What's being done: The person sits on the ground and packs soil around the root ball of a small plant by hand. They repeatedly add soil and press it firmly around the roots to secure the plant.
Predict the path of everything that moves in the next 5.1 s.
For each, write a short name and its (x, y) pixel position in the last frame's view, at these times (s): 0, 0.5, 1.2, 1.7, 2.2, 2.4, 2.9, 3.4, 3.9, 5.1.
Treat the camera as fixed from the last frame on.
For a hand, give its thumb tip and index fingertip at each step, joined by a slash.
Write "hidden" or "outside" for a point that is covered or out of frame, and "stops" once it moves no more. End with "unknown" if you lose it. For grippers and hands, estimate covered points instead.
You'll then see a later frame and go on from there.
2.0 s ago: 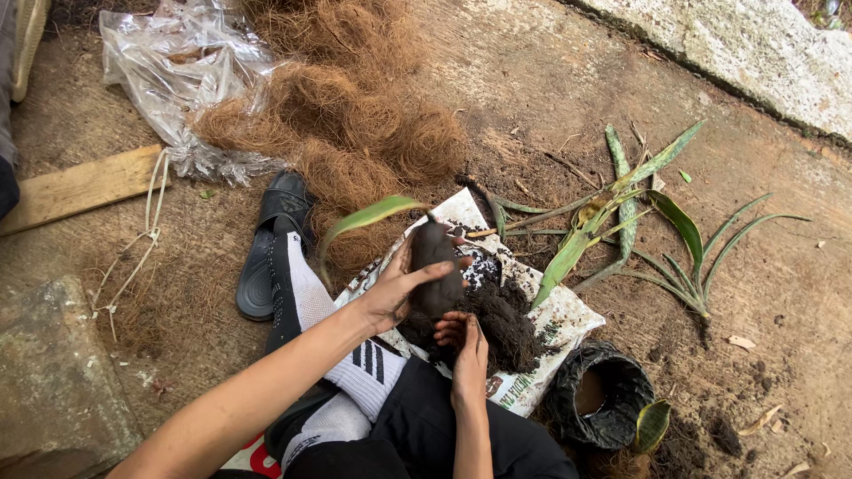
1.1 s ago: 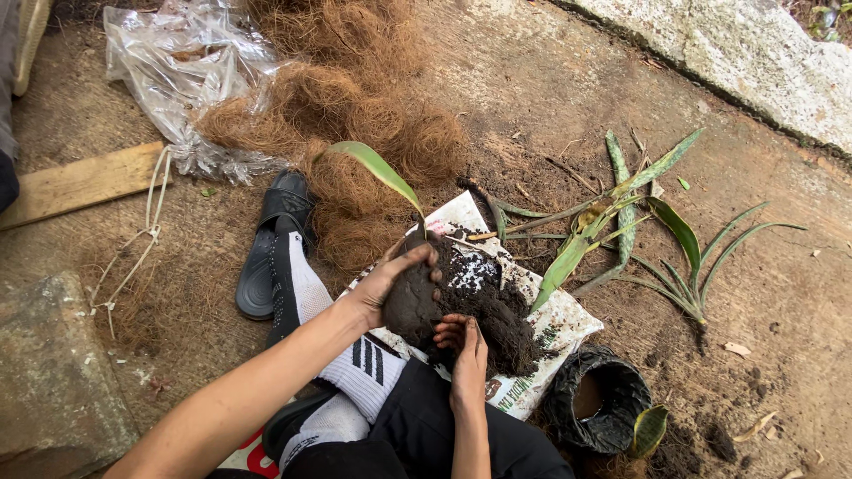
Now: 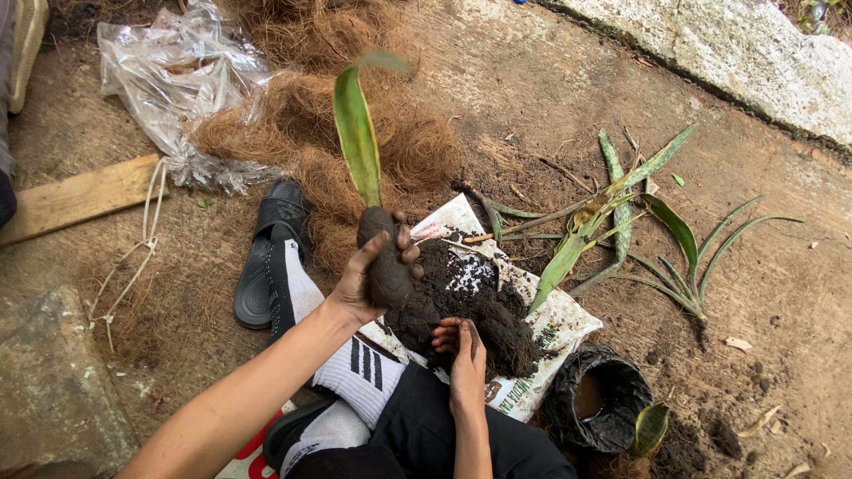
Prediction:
single-leaf plant with packed soil ball: (383, 254) (387, 250) (411, 267) (408, 259) (398, 269) (426, 258) (434, 263) (432, 273) (427, 267) (424, 247)
left hand: (385, 231)/(406, 211) (347, 217)/(418, 218) (411, 221)/(433, 223) (409, 216)/(440, 220) (399, 234)/(431, 214) (398, 251)/(433, 222) (420, 273)/(440, 228) (448, 272)/(444, 252) (447, 270)/(440, 248) (410, 248)/(441, 234)
right hand: (467, 323)/(442, 325) (466, 323)/(441, 325) (466, 322)/(441, 323) (466, 323)/(441, 324) (465, 322)/(441, 323) (465, 324)/(442, 325) (466, 324)/(444, 325) (478, 323)/(445, 324) (478, 323)/(444, 324) (487, 323)/(444, 325)

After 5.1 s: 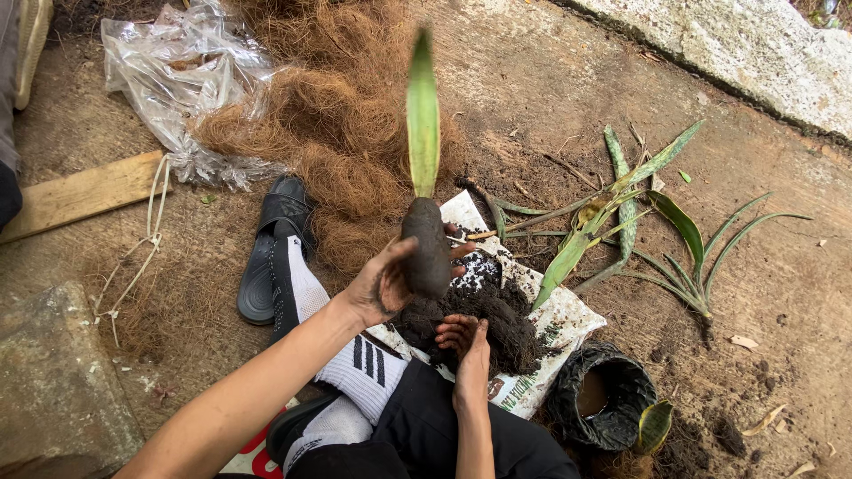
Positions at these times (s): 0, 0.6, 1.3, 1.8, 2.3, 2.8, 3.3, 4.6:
single-leaf plant with packed soil ball: (426, 243) (404, 256) (383, 251) (392, 251) (389, 257) (385, 265) (398, 268) (393, 242)
left hand: (412, 245)/(443, 230) (381, 229)/(429, 219) (373, 204)/(407, 200) (406, 227)/(424, 220) (408, 237)/(420, 219) (384, 236)/(412, 224) (413, 239)/(427, 221) (370, 229)/(402, 186)

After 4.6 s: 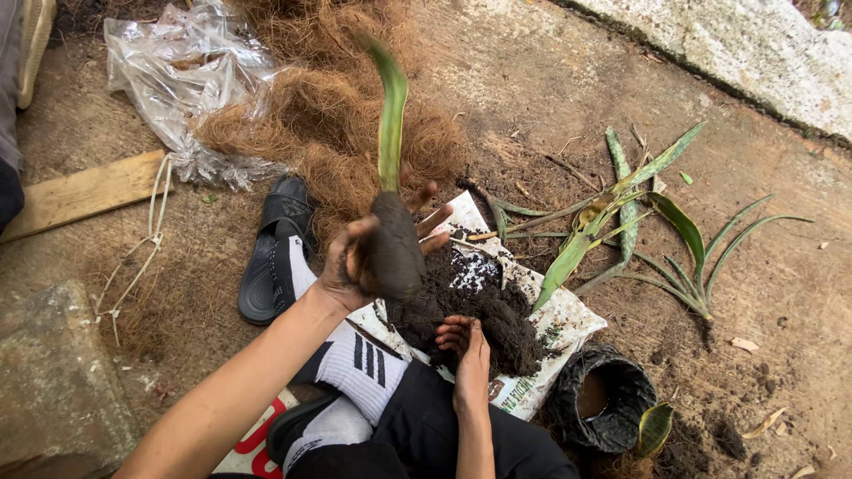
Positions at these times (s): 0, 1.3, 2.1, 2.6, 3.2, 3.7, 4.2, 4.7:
single-leaf plant with packed soil ball: (394, 242) (426, 261) (414, 263) (448, 285) (444, 283) (444, 278) (445, 279) (448, 270)
left hand: (371, 230)/(404, 187) (404, 235)/(448, 247) (427, 256)/(437, 242) (454, 260)/(462, 265) (454, 250)/(468, 255) (450, 258)/(460, 247) (459, 256)/(457, 256) (453, 255)/(465, 245)
right hand: (480, 321)/(447, 323) (474, 319)/(446, 320) (474, 318)/(448, 316) (465, 346)/(482, 322) (459, 349)/(478, 321) (469, 337)/(480, 301) (501, 409)/(549, 345) (516, 397)/(562, 350)

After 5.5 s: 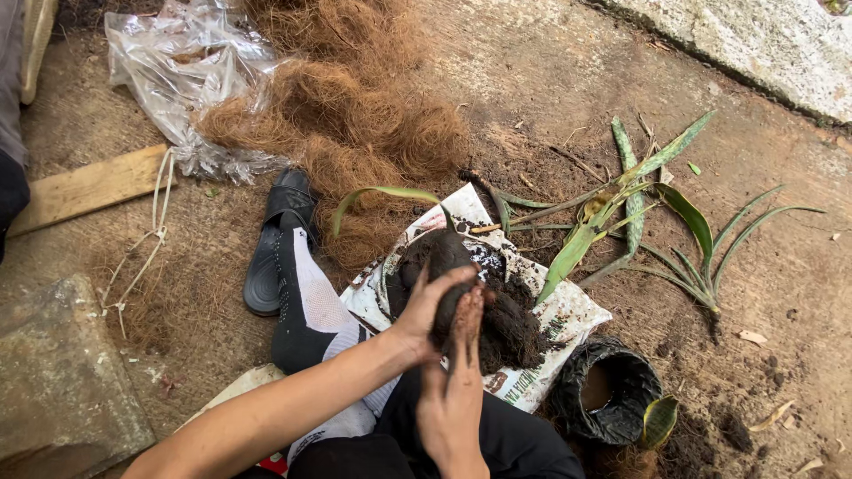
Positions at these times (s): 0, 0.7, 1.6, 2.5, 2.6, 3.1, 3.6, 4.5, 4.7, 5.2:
single-leaf plant with packed soil ball: (450, 277) (448, 280) (437, 284) (445, 278) (451, 278) (440, 282) (464, 279) (427, 289) (423, 291) (419, 283)
left hand: (466, 272)/(462, 259) (442, 261)/(454, 243) (434, 240)/(451, 246) (444, 256)/(443, 240) (449, 255)/(446, 239) (441, 247)/(456, 249) (469, 277)/(457, 238) (436, 274)/(448, 262) (426, 270)/(445, 267) (414, 258)/(445, 258)
right hand: (439, 346)/(471, 302) (443, 329)/(476, 292) (491, 382)/(546, 343) (463, 350)/(516, 309) (452, 361)/(526, 321) (454, 356)/(514, 320) (499, 328)/(496, 285) (584, 354)/(593, 346) (596, 361)/(605, 355) (573, 338)/(554, 324)

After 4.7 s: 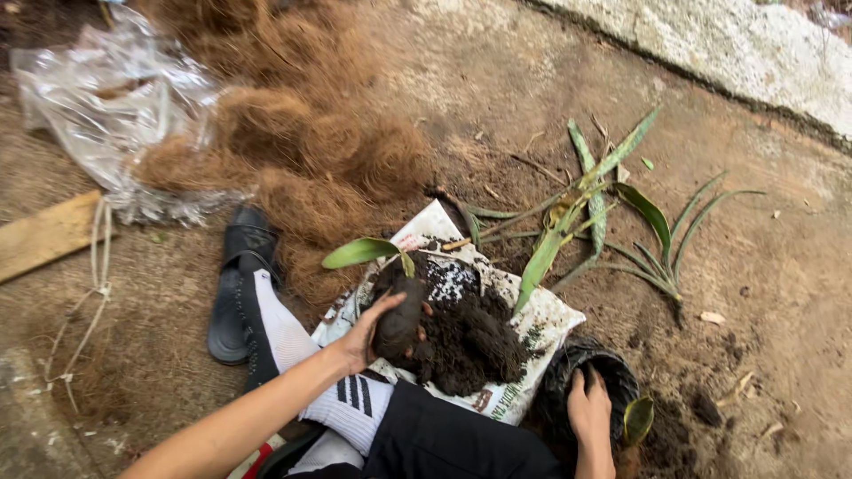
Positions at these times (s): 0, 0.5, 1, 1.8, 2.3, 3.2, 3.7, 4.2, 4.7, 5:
single-leaf plant with packed soil ball: (399, 314) (394, 308) (382, 303) (386, 311) (387, 306) (396, 304) (393, 311) stops
left hand: (400, 294)/(420, 286) (387, 284)/(418, 279) (370, 281)/(404, 273) (396, 318)/(401, 289) (385, 298)/(400, 274) (381, 289)/(413, 288) (384, 298)/(408, 284) (392, 319)/(402, 286) (403, 331)/(403, 281) (399, 319)/(404, 278)
right hand: (574, 359)/(582, 351) (552, 350)/(532, 336) (379, 363)/(390, 311) (606, 369)/(608, 358) (553, 376)/(586, 377) (396, 370)/(400, 334) (396, 362)/(420, 314) (409, 355)/(416, 313) (580, 388)/(603, 384) (561, 376)/(586, 382)

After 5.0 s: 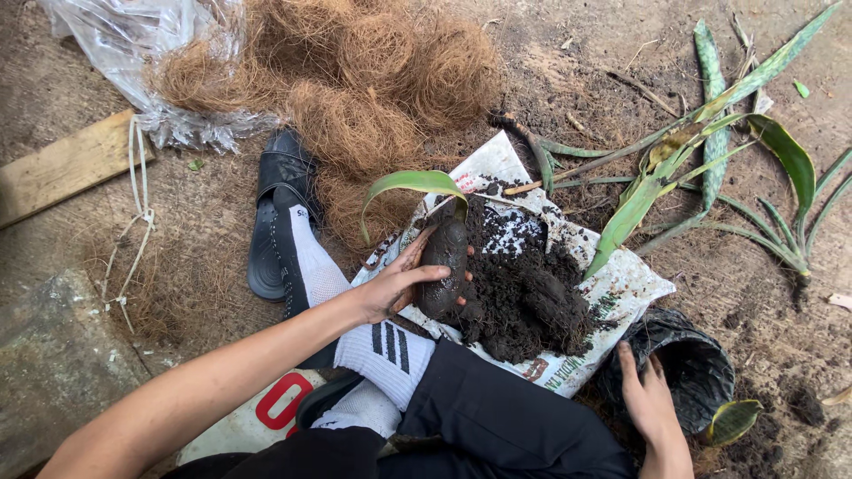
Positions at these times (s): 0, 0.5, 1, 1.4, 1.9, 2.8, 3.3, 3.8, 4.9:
single-leaf plant with packed soil ball: (443, 265) (438, 270) (449, 269) (426, 275) (422, 270) (424, 272) (425, 275) stops
left hand: (446, 270)/(455, 224) (438, 255)/(465, 229) (421, 251)/(449, 246) (430, 257)/(458, 243) (424, 239)/(459, 231) (425, 238)/(464, 241) (426, 243)/(464, 246) (428, 246)/(463, 249) (429, 252)/(457, 253)
right hand: (624, 344)/(652, 351) (611, 351)/(617, 326) (440, 323)/(459, 261) (519, 265)/(519, 243) (481, 265)/(490, 218) (508, 264)/(527, 259) (511, 256)/(514, 232) (503, 230)/(507, 193) (500, 223)/(495, 192)

